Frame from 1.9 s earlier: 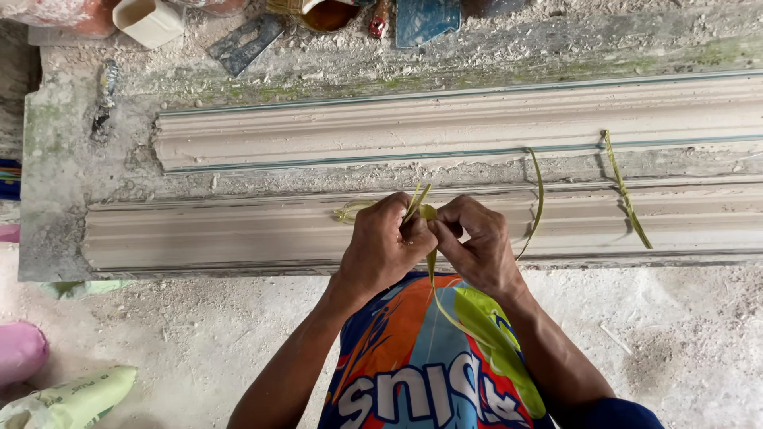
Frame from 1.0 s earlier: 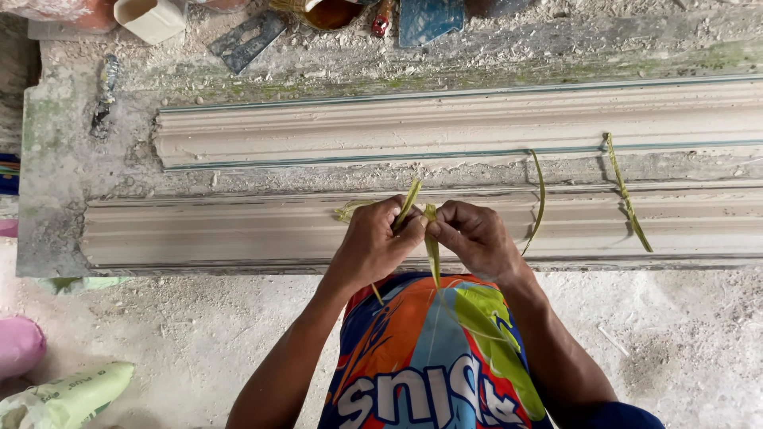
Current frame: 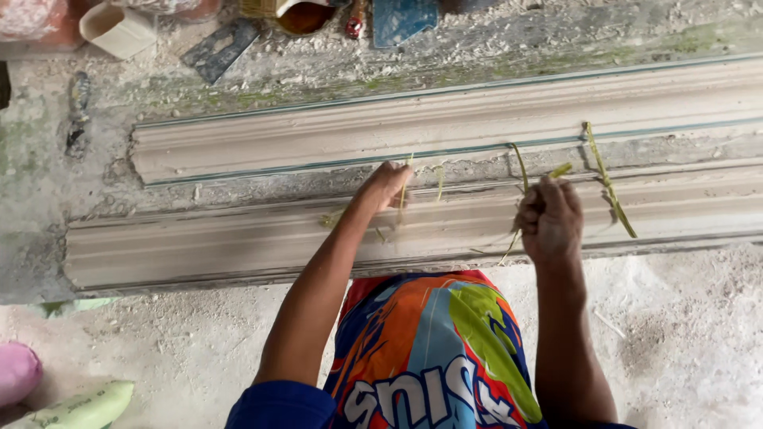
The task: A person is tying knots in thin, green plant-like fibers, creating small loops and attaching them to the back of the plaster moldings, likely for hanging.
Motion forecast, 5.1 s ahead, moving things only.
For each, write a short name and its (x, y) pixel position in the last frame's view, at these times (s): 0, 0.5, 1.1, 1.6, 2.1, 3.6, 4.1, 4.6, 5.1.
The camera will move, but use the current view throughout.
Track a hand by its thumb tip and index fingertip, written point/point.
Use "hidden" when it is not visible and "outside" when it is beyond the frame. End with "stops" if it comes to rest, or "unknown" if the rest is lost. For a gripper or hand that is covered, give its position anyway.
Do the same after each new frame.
thin green fiber strand: (539, 191) (493, 204) (450, 202) (426, 213) (421, 223) (540, 237) (491, 198) (440, 241) (430, 233)
thin green fiber strand: hidden hidden hidden hidden hidden (374, 210) (414, 185) stops
thin green fiber strand: (403, 197) (433, 196) stops
bent green fiber strand: (411, 179) (453, 163) stops
left hand: (416, 175)/(411, 182) (505, 244)/(479, 216) (424, 228)/(422, 220) (422, 230)/(418, 233) (419, 243)/(411, 243) (382, 184)/(386, 188) (476, 252)/(469, 239) (416, 236)/(410, 238) (427, 243)/(426, 229)
right hand: (546, 186)/(551, 197) (504, 190)/(502, 199) (453, 216)/(452, 221) (427, 231)/(430, 234) (426, 240)/(428, 249) (581, 188)/(573, 204) (498, 196)/(487, 195) (462, 227)/(453, 232) (446, 243)/(446, 250)

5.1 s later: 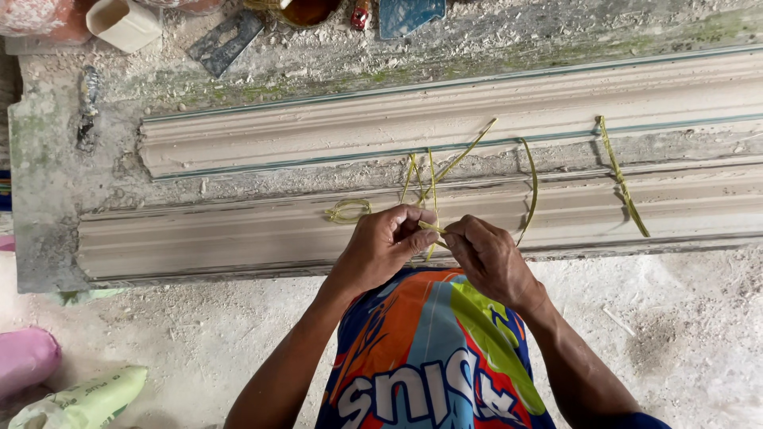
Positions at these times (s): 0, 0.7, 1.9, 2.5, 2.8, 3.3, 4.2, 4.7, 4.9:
thin green fiber strand: (434, 232) (420, 224) (448, 232) (455, 221) (450, 225) (489, 205) (626, 261) (658, 294) (653, 284)
left hand: (431, 242)/(430, 228) (421, 216)/(426, 235) (435, 245)/(430, 235) (440, 225)/(442, 228) (431, 233)/(431, 236) (451, 187)/(452, 183) (558, 226)/(556, 221) (575, 272)/(553, 273) (575, 237)/(558, 211)
right hand: (450, 242)/(450, 249) (426, 247)/(422, 249) (446, 237)/(445, 240) (451, 225)/(445, 224) (450, 233)/(451, 238) (464, 231)/(479, 244) (571, 278)/(556, 267) (602, 267)/(597, 263) (587, 310)/(568, 287)

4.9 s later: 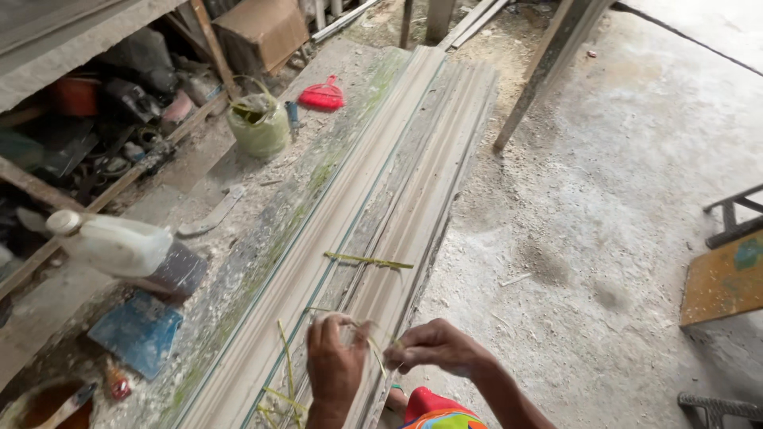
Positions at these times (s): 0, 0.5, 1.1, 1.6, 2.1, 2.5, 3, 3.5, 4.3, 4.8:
thin green fiber strand: (370, 342) (367, 330) (337, 390) (322, 400) (317, 388) stops
thin green fiber strand: (270, 428) (270, 428) (270, 428) (270, 428) outside (285, 398) (277, 428) outside outside outside
left hand: (372, 332)/(352, 331) (361, 348)/(361, 355) (358, 393)/(361, 405) outside outside outside outside/(289, 427) outside/(302, 422) outside outside
right hand: (407, 365)/(392, 365) (368, 319)/(368, 321) (345, 365)/(357, 366) (339, 378)/(344, 383) (301, 420)/(310, 419) (297, 369)/(300, 376) (307, 417)/(316, 418) (324, 419)/(331, 417) outside outside

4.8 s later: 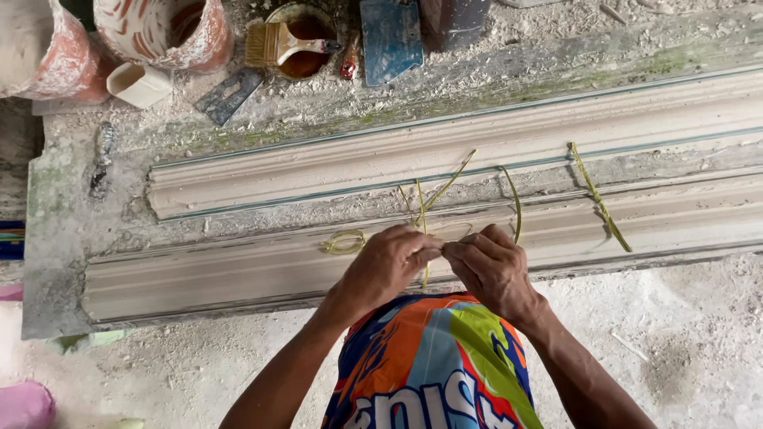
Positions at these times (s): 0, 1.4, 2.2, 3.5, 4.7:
thin green fiber strand: (441, 244) (425, 245) (438, 240) (422, 231) (413, 263)
left hand: (433, 261)/(438, 251) (424, 262)/(416, 239) (439, 252)/(441, 241) (408, 227)/(416, 236) (414, 285)/(412, 290)
right hand: (446, 258)/(445, 261) (435, 249)/(434, 250) (445, 246)/(438, 248) (441, 272)/(439, 271) (418, 261)/(419, 269)

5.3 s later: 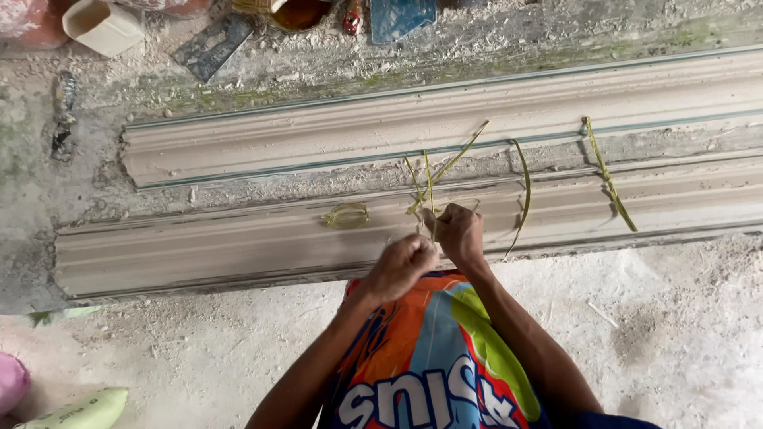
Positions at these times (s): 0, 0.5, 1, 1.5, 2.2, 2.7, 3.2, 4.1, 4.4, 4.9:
thin green fiber strand: (427, 234) (412, 238) (447, 237) (458, 210) (474, 208) stops
thin green fiber strand: (429, 193) (429, 193) (429, 193) (439, 190) (522, 243) (620, 267) (643, 266) (576, 235) (583, 232) (538, 222)
left hand: (435, 260)/(433, 267) (405, 235)/(406, 240) (438, 232)/(433, 241) (431, 209)/(422, 211) (447, 240)/(436, 240) (507, 229)/(497, 228) (540, 253)/(541, 230) (521, 219)/(513, 236) (513, 233)/(491, 239) (487, 236)/(469, 205)
right hand: (421, 221)/(438, 233) (422, 243)/(430, 250) (460, 245)/(464, 244) (476, 208)/(480, 205) (538, 213)/(523, 212) (551, 260)/(531, 276) (551, 265)/(530, 262) (490, 250)/(495, 235) (509, 237)/(514, 240) (503, 238)/(500, 240)

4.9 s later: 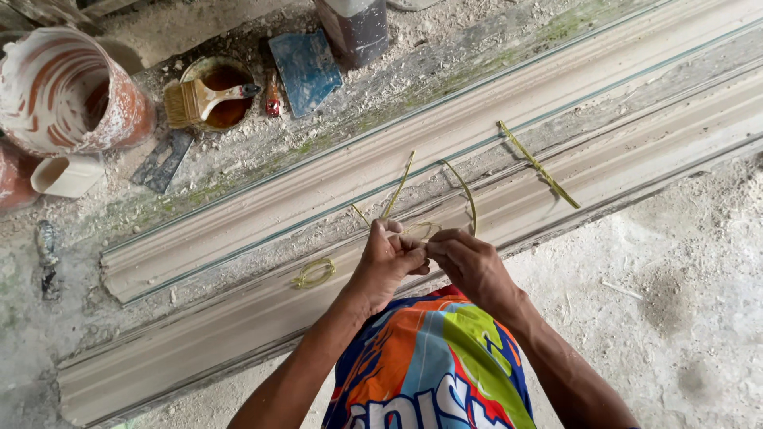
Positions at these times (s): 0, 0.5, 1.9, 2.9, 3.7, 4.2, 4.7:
thin green fiber strand: (420, 243) (422, 256) (437, 230) (598, 243) (550, 234) (459, 226) (412, 260)
left hand: (425, 259)/(403, 236) (428, 285)/(415, 263) (433, 222)/(439, 231) (584, 239)/(574, 230) (525, 269)/(512, 275) (456, 234)/(456, 232) (396, 264)/(404, 274)
right hand: (433, 258)/(432, 261) (427, 257)/(432, 260) (444, 273)/(428, 238) (582, 278)/(578, 278) (539, 231)/(555, 253) (472, 233)/(478, 251) (419, 268)/(428, 269)

